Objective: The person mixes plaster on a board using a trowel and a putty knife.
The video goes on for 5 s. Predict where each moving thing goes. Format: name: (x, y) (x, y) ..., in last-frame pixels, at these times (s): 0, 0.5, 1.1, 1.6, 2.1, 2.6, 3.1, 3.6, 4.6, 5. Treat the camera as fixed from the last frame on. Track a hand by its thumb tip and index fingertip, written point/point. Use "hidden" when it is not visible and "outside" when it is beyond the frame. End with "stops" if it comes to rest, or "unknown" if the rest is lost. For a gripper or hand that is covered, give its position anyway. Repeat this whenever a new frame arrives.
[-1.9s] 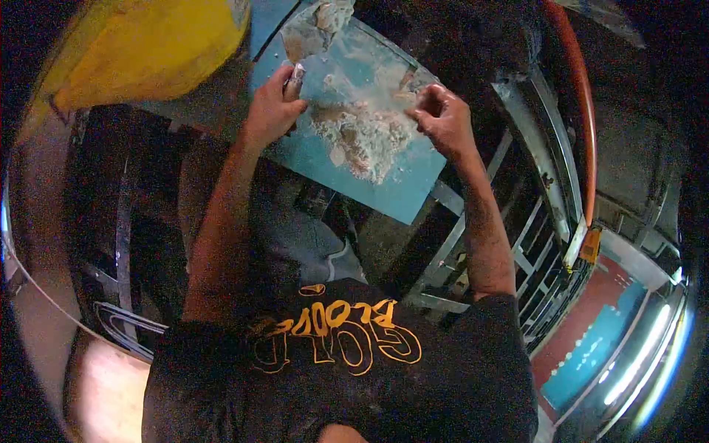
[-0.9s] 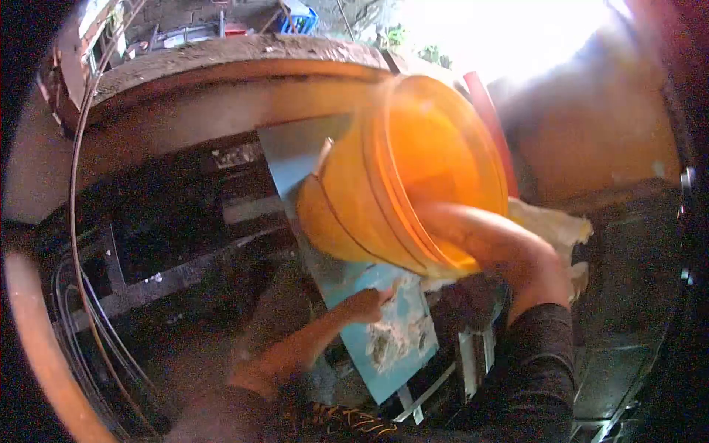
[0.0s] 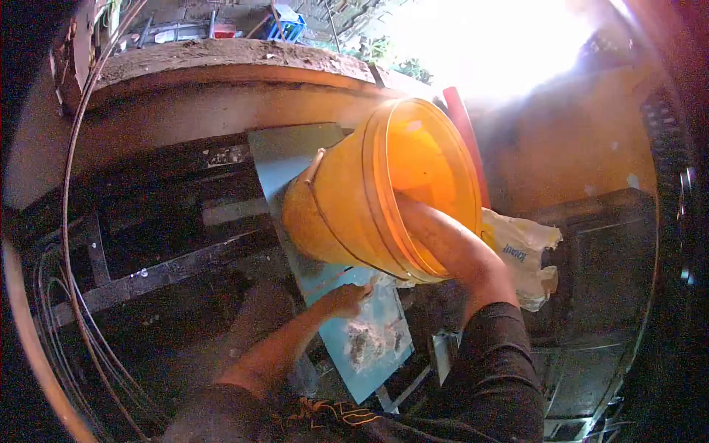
pointed metal trowel: (382, 281) (387, 278) (398, 279) (386, 266) (384, 262) (389, 273) (389, 270) (387, 267) (374, 268) (377, 270)
flat rectangular putty knife: (398, 337) (398, 337) (398, 337) (398, 337) (400, 342) (397, 333) (401, 336) (401, 357) (375, 371) (393, 351)
left hand: (355, 309)/(365, 294) (358, 306)/(367, 293) (364, 312)/(372, 297) (362, 301)/(362, 288) (364, 302)/(364, 289) (369, 309)/(371, 297) (368, 307)/(369, 295) (372, 304)/(370, 295) (369, 302)/(364, 286) (366, 301)/(364, 288)
right hand: (369, 202)/(373, 201) (405, 160)/(413, 159) (421, 156)/(433, 159) (487, 255)/(487, 260) (410, 342)/(419, 341) (399, 341)/(413, 338) (404, 347)/(416, 337) (405, 369)/(407, 354) (376, 378)/(378, 371) (397, 357)/(398, 350)

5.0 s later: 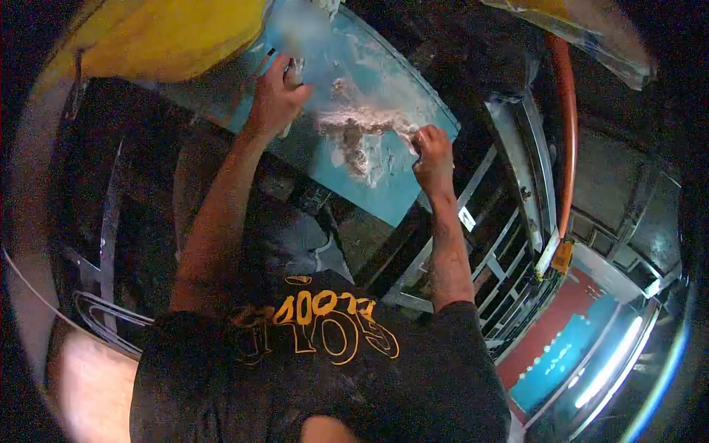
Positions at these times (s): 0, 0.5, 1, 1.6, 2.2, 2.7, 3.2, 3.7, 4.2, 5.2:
pointed metal trowel: (299, 27) (300, 26) (305, 18) (304, 18) (309, 25) (304, 20) (305, 18) (309, 17) stops
flat rectangular putty knife: (411, 142) (400, 146) (402, 146) (395, 180) (383, 157) (410, 112) (392, 121) (392, 118) (394, 113) (400, 110)
right hand: (421, 152)/(416, 141) (412, 158)/(403, 141) (415, 154)/(401, 142) (401, 188)/(400, 183) (392, 161)/(388, 155) (432, 128)/(423, 112) (411, 139)/(396, 125) (410, 128)/(395, 118) (413, 123)/(398, 110) (424, 119)/(402, 105)

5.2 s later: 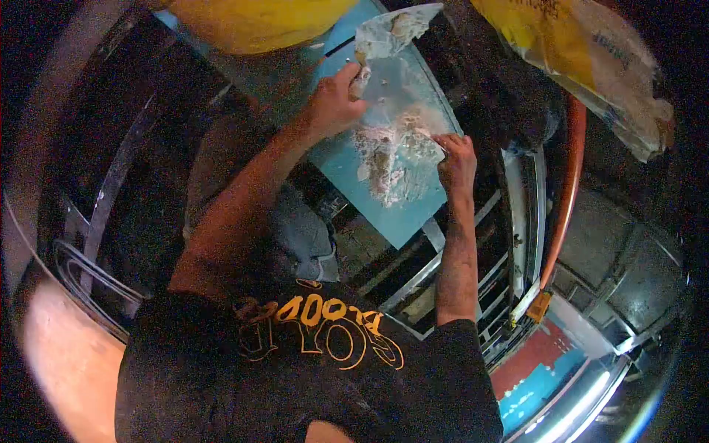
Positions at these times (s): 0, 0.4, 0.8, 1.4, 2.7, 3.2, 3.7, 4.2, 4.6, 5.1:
flat rectangular putty knife: (434, 142) (440, 145) (459, 165) (450, 142) (448, 160) (433, 157) (427, 117) (450, 170) (429, 192) (430, 161)
right hand: (453, 155)/(437, 138) (454, 153)/(440, 137) (454, 150)/(458, 142) (461, 156)/(455, 137) (462, 175)/(449, 155) (442, 170)/(435, 154) (435, 130)/(426, 122) (463, 177)/(462, 163) (437, 201)/(433, 190) (444, 172)/(437, 162)

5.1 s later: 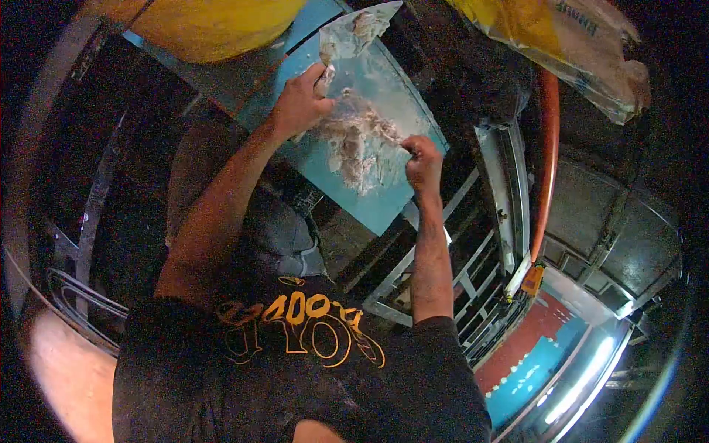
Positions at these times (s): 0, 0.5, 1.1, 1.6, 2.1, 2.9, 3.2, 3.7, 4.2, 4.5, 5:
pointed metal trowel: (347, 35) (347, 35) (354, 39) (351, 38) (351, 39) (362, 78) (394, 147) (417, 181) (434, 193) (437, 205) (437, 213)
flat rectangular putty knife: (400, 145) (403, 150) (399, 134) (396, 133) (387, 121) (463, 168) (460, 164) (434, 197) (435, 196) (443, 180) (458, 179)
pile of off-white plaster: (358, 141) (360, 141) (365, 145) (360, 148) (357, 152) (420, 170) stops
left hand: (329, 101)/(326, 78) (328, 98)/(325, 76) (332, 104)/(332, 77) (328, 104)/(326, 79) (327, 105)/(325, 80) (345, 146)/(339, 117) (385, 199)/(374, 189) (413, 221)/(402, 213) (412, 242)/(410, 227) (410, 249)/(407, 236) (395, 262)/(399, 248)
right hand: (415, 154)/(407, 145) (412, 160)/(404, 149) (414, 142)/(402, 132) (412, 144)/(397, 135) (395, 129)/(382, 122) (473, 178)/(477, 162) (460, 178)/(459, 169) (435, 192)/(441, 187) (436, 208)/(444, 191) (434, 202)/(443, 191) (443, 195)/(449, 193)

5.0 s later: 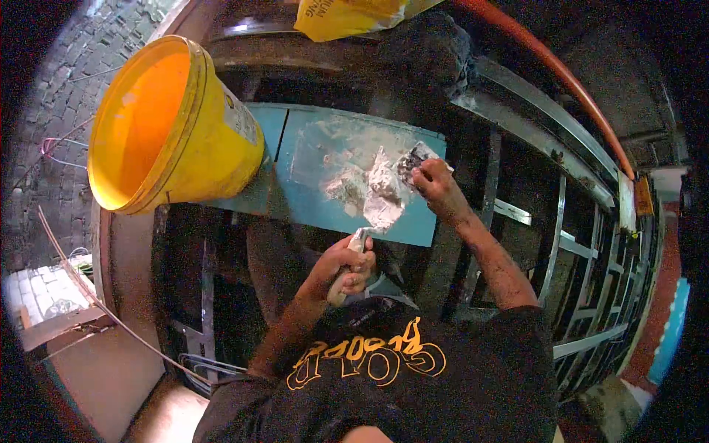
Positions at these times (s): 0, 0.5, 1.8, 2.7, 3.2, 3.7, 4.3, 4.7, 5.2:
pointed metal trowel: (382, 204) (360, 160) (384, 180) (373, 186) (367, 191) (365, 193) (374, 192) (378, 175) (395, 195)
flat rectangular putty knife: (420, 163) (460, 175) (421, 199) (455, 142) (439, 178) (403, 207) (426, 188) (450, 187) (439, 150)
left hand: (362, 257)/(368, 246) (359, 230)/(356, 209) (378, 252)/(379, 222) (374, 259)/(370, 240) (376, 254)/(374, 237) (377, 254)/(377, 236) (359, 260)/(365, 244) (370, 249)/(367, 231) (388, 262)/(384, 248)
right hand: (418, 184)/(420, 178) (477, 168)/(451, 152) (420, 172)/(407, 189) (471, 137)/(475, 126) (444, 208)/(471, 172) (403, 210)/(400, 199) (429, 200)/(431, 186) (463, 185)/(443, 162) (442, 150)/(451, 144)

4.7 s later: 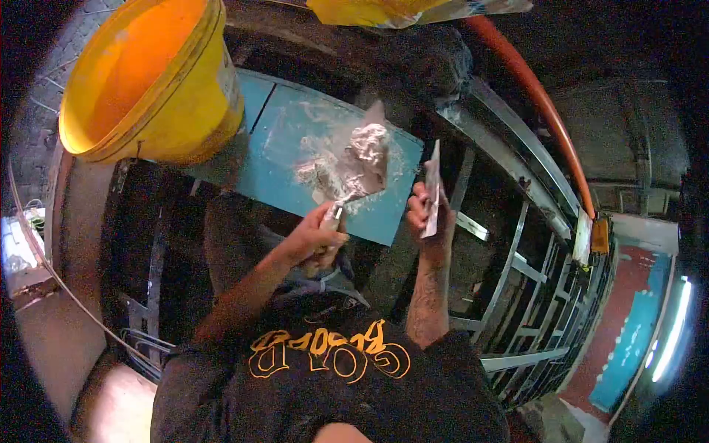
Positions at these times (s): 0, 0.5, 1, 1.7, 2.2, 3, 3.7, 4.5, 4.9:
pointed metal trowel: (363, 166) (376, 188) (342, 178) (344, 197) (305, 182) (279, 171) (248, 172) stops
flat rectangular putty knife: (431, 190) (419, 154) (358, 213) (374, 159) (378, 155) (396, 173) (358, 211) (354, 170) (364, 177)
pile of off-white plaster: (323, 175) (323, 175) (323, 175) (325, 166) (348, 180) (290, 190) (318, 163) stops
left hand: (342, 239)/(341, 220) (358, 254)/(355, 239) (348, 224)/(345, 209) (351, 251)/(342, 238) (306, 242)/(297, 225) (286, 235)/(273, 210) (236, 231)/(232, 212) stops
right hand: (445, 191)/(429, 166) (423, 155)/(432, 151) (369, 224)/(366, 212) (386, 170)/(382, 157) (390, 160)/(388, 148) (398, 183)/(399, 164) (373, 224)/(364, 212) (361, 173)/(358, 164) (373, 185)/(367, 173)

